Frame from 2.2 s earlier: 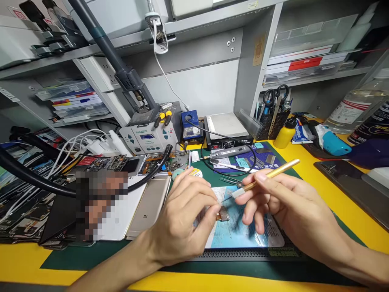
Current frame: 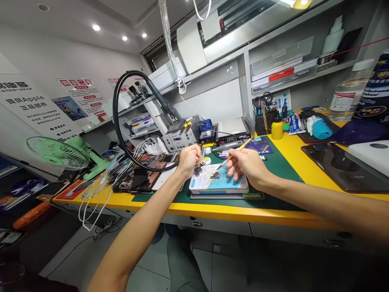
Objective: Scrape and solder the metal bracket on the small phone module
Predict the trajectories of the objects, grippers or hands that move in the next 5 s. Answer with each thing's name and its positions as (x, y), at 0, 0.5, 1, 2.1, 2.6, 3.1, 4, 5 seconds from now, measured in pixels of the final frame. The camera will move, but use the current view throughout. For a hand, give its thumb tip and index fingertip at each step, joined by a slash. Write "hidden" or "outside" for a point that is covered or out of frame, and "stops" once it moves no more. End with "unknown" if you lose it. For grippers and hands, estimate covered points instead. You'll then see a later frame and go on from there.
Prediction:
left hand: (206, 145)/(206, 144) (225, 154)/(225, 149) (210, 152)/(211, 149) (200, 188)/(202, 181) (197, 166)/(197, 169) (211, 157)/(209, 160) (199, 166)/(199, 169) (197, 166)/(199, 169)
right hand: (224, 149)/(222, 151) (229, 147)/(227, 155) (231, 150)/(229, 155) stops

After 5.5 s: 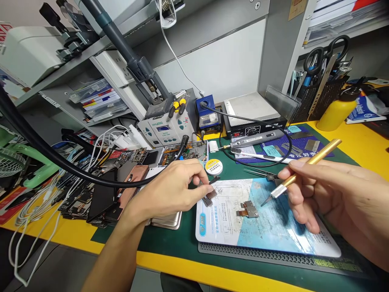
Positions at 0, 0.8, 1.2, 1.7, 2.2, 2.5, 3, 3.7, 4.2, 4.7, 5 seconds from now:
left hand: (207, 186)/(205, 192) (213, 194)/(211, 200) (208, 198)/(212, 209) (213, 200)/(214, 219) (227, 189)/(226, 197) (230, 187)/(233, 191) (229, 188)/(233, 191) (225, 206)/(241, 204) (227, 199)/(236, 194) (225, 184)/(225, 188) (227, 187)/(230, 188)
right hand: (285, 161)/(283, 182) (291, 156)/(281, 184) (293, 156)/(284, 186) (295, 154)/(285, 185) (288, 156)/(288, 183) (290, 156)/(285, 183) (290, 156)/(287, 185) (290, 157)/(287, 185) (291, 157)/(284, 183) stops

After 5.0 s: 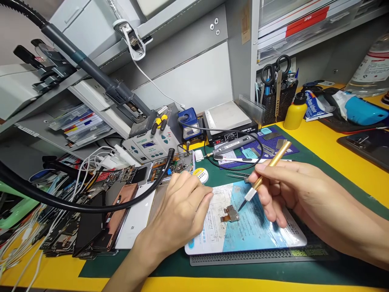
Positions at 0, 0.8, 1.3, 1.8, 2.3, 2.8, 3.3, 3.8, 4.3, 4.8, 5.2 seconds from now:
left hand: (209, 195)/(213, 195) (206, 205)/(223, 200) (209, 197)/(213, 198) (205, 202)/(218, 194) (206, 200)/(215, 193) (208, 193)/(213, 196) (206, 192)/(212, 192) (203, 201)/(214, 197) (201, 200)/(213, 194) (199, 197)/(212, 192) (213, 206)/(213, 210)
right hand: (251, 162)/(253, 187) (250, 165)/(254, 190) (248, 163)/(254, 189) (251, 163)/(252, 188) (250, 163)/(254, 190) (251, 164)/(254, 191) (249, 164)/(254, 191) (248, 164)/(254, 192) (250, 164)/(255, 192) (250, 165)/(252, 189) (245, 171)/(258, 191)

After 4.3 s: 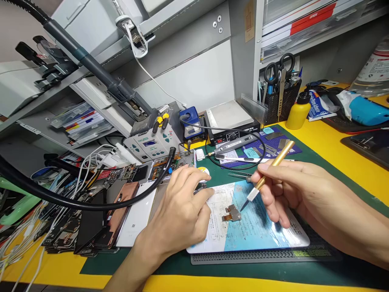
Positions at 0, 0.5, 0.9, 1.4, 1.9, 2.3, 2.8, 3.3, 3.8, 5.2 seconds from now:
gold-handled precision knife: (267, 174) (268, 174) (272, 172) (268, 177) (267, 176) (261, 179) (261, 180) (261, 178) (257, 180) (255, 181)
left hand: (202, 199)/(215, 194) (201, 196)/(214, 191) (215, 206)/(215, 209) (234, 217)/(235, 214) (231, 217)/(235, 215) (232, 218)/(240, 211) (231, 219)/(240, 207) (230, 218)/(242, 210) (228, 217)/(239, 211) (226, 217)/(239, 213)
right hand: (253, 163)/(258, 191) (253, 164)/(255, 188) (248, 171)/(261, 191) (246, 181)/(252, 194) (240, 186)/(261, 195) (236, 191)/(256, 197) (234, 192)/(254, 198) (232, 190)/(252, 198) (231, 195)/(248, 201) (231, 196)/(245, 202)

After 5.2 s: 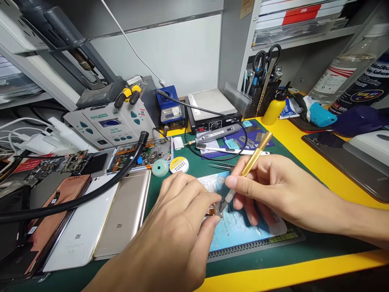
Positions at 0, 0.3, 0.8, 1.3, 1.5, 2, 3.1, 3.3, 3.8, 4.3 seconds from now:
right hand: (219, 189)/(231, 195) (218, 191)/(233, 196) (219, 193)/(235, 197) (219, 190)/(233, 192) (220, 189)/(233, 193) (219, 193)/(232, 195) (218, 189)/(234, 193) (218, 190)/(236, 195) (217, 191)/(232, 194) (220, 183)/(237, 187)

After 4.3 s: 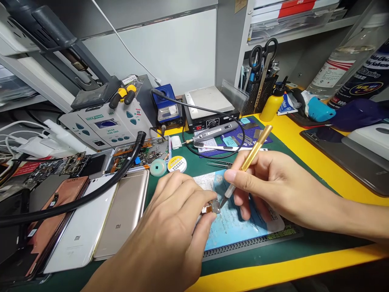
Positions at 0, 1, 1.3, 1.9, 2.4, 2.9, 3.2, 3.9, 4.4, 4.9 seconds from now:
right hand: (216, 182)/(233, 185) (213, 184)/(229, 190) (214, 182)/(230, 189) (215, 182)/(230, 189) (214, 184)/(228, 190) (214, 185)/(227, 191) (214, 186)/(230, 192) stops

